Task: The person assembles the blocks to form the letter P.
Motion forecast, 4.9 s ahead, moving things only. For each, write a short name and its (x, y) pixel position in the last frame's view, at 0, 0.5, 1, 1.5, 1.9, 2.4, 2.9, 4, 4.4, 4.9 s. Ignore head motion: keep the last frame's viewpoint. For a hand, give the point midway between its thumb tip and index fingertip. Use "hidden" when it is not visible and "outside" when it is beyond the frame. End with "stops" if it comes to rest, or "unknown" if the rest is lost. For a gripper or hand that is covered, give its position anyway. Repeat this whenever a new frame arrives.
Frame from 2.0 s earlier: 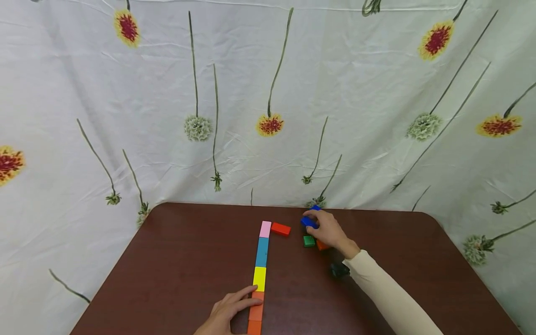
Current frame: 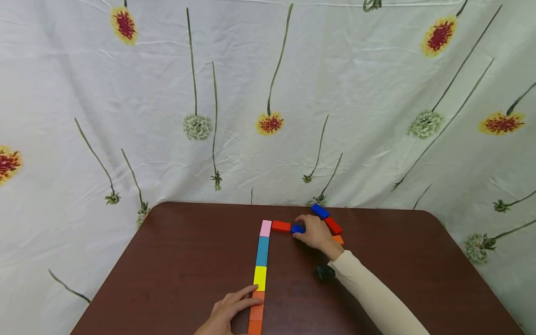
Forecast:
red rectangular block: (333, 225) (333, 225) (333, 225) (333, 226) (333, 226) (333, 226) (335, 227) (331, 226) (327, 239) (314, 249)
right hand: (283, 228) (284, 228) (303, 222) (318, 227) (318, 226) (317, 227) (320, 227) (315, 226) (310, 240) (299, 250)

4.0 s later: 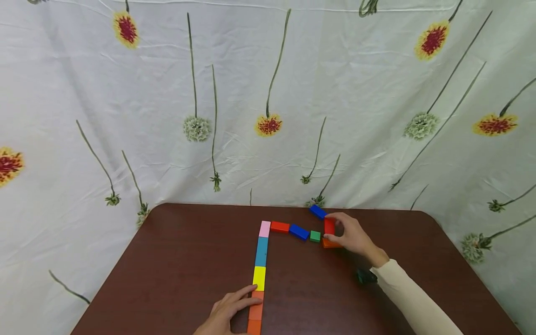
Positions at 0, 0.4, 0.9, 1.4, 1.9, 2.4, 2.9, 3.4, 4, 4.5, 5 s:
red rectangular block: (329, 226) (325, 239) (312, 249) stops
right hand: (314, 227) (309, 240) (297, 250) (299, 250) (299, 250) (296, 238) (294, 234) (295, 234) (297, 240) (300, 250) (301, 249)

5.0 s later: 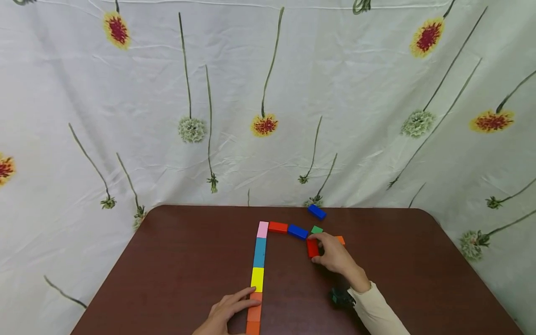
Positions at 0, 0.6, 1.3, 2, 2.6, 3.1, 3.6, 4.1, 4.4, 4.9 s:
orange rectangular block: (340, 240) (337, 240) (333, 240) (335, 242) (334, 244) (322, 246) (312, 263) stops
right hand: (299, 249) (303, 245) (319, 240) (321, 244) (320, 245) (309, 247) (297, 264) (295, 269) (298, 269) (299, 267)

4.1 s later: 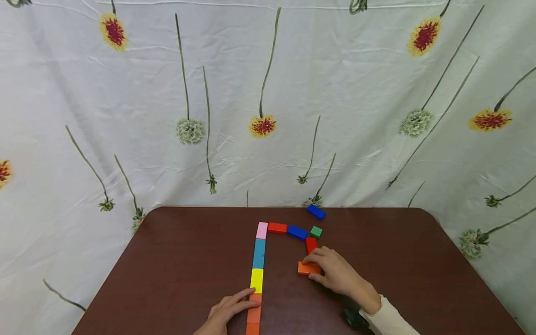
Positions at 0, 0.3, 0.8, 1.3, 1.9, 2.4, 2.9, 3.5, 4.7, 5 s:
right hand: (294, 270) (297, 269) (298, 267) (298, 267) (302, 250) (305, 220) (304, 214) (301, 215) (304, 217) (307, 214)

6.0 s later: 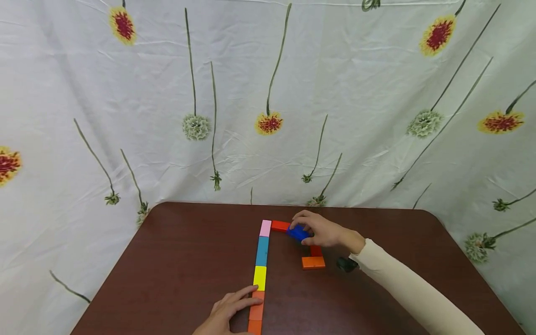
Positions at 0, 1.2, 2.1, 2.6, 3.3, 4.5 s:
blue rectangular block: (298, 234) (289, 263) stops
right hand: (285, 235) (280, 265) (283, 267) (287, 266) (286, 267) (304, 232)

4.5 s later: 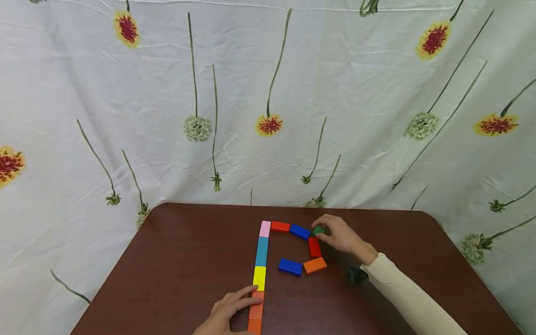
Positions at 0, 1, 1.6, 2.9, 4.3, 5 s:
small green block: (319, 231) (320, 230) (302, 237) (274, 263) stops
right hand: (303, 232) (306, 231) (289, 237) (261, 262) (270, 266) (287, 265)

